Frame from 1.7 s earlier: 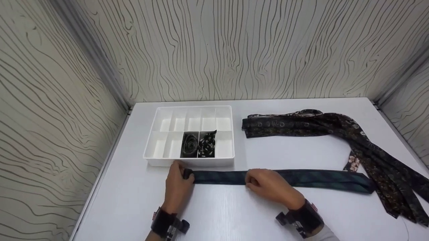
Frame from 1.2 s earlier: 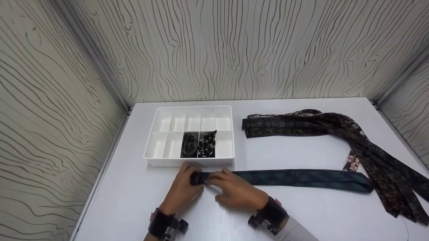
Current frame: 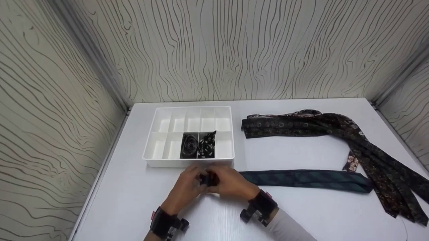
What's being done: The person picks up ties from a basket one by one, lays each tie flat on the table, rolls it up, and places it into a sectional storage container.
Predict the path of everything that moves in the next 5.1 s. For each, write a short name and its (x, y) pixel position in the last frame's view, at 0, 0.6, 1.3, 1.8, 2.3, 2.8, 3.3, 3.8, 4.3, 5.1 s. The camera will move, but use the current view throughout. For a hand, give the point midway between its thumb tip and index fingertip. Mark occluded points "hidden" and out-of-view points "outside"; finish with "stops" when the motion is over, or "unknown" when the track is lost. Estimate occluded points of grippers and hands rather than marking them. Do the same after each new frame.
left hand: (212, 187) (216, 191) (220, 193) (221, 194) (223, 194) (223, 195) (221, 193) (227, 195) (232, 196) (236, 200)
right hand: (211, 187) (218, 192) (222, 194) (222, 194) (225, 195) (230, 194) (230, 193) (229, 194) (233, 197) (237, 199)

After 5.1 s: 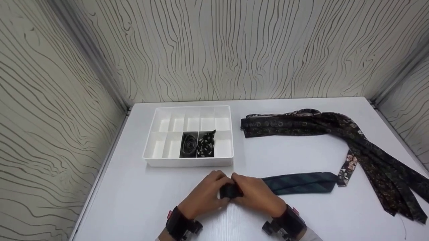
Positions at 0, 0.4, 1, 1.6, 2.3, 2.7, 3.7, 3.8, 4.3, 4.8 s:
dark teal striped tie: (280, 184) (279, 185) (279, 185) (278, 184) (276, 183) (275, 181) (239, 194) (239, 195) (240, 195) (242, 192)
left hand: (235, 199) (236, 202) (237, 201) (239, 200) (242, 200) stops
right hand: (236, 198) (236, 200) (238, 197) (239, 200) (242, 199) (243, 198) (245, 200) (245, 200) (248, 200) (250, 198)

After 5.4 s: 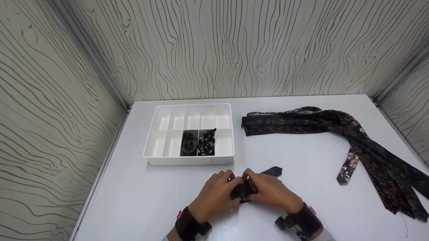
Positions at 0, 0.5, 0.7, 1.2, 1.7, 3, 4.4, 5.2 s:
dark teal striped tie: (242, 191) (240, 191) (241, 190) (243, 191) (244, 191) (232, 177) (222, 136) (225, 138)
left hand: (247, 196) (250, 197) (250, 195) (250, 196) (252, 197) (241, 177) (228, 140) (232, 143)
right hand: (247, 194) (247, 196) (246, 195) (246, 194) (247, 195) (243, 180) (239, 153) (238, 155)

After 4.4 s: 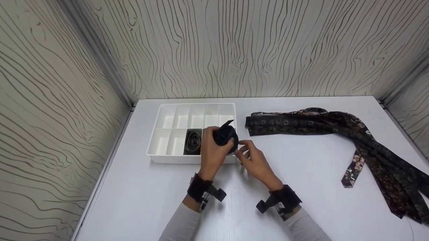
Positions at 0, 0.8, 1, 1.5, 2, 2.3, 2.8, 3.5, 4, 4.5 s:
dark gray paisley tie: (326, 124) (326, 124) (326, 124) (326, 124) (326, 124) (326, 124) (326, 124) (324, 124) (326, 137) (325, 157)
left hand: (232, 140) (235, 143) (235, 144) (235, 146) (232, 149) (233, 156) (240, 163) (240, 166) (240, 164) (248, 168)
right hand: (242, 153) (242, 154) (241, 154) (241, 154) (252, 159) (273, 154) (283, 128) (296, 127) (293, 134) (280, 159)

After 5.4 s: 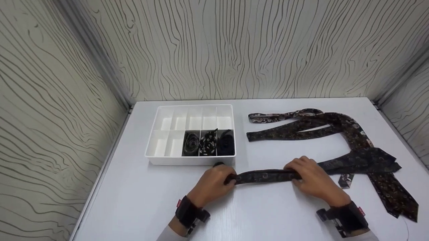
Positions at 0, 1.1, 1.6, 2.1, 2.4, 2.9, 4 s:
dark gray paisley tie: (288, 175) (270, 176) (263, 180) (262, 179) (261, 179) (263, 179) (269, 179)
left hand: (239, 186) (178, 172) (164, 175) (158, 175) (155, 176) (168, 174) (178, 183)
right hand: (293, 180) (343, 179) (351, 185) (344, 197) (345, 191) (307, 177) (222, 188)

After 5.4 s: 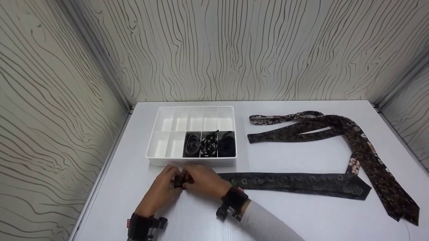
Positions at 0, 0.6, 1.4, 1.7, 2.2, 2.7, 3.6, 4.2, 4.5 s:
dark gray paisley tie: (273, 181) (275, 182) (280, 183) (281, 183) stops
left hand: (185, 189) (195, 191) (207, 194) (209, 192) (209, 191) (216, 193) (223, 197) (226, 196) (229, 197)
right hand: (187, 184) (198, 190) (211, 192) (213, 191) (212, 192) (219, 193) (226, 193) (229, 195) (231, 194)

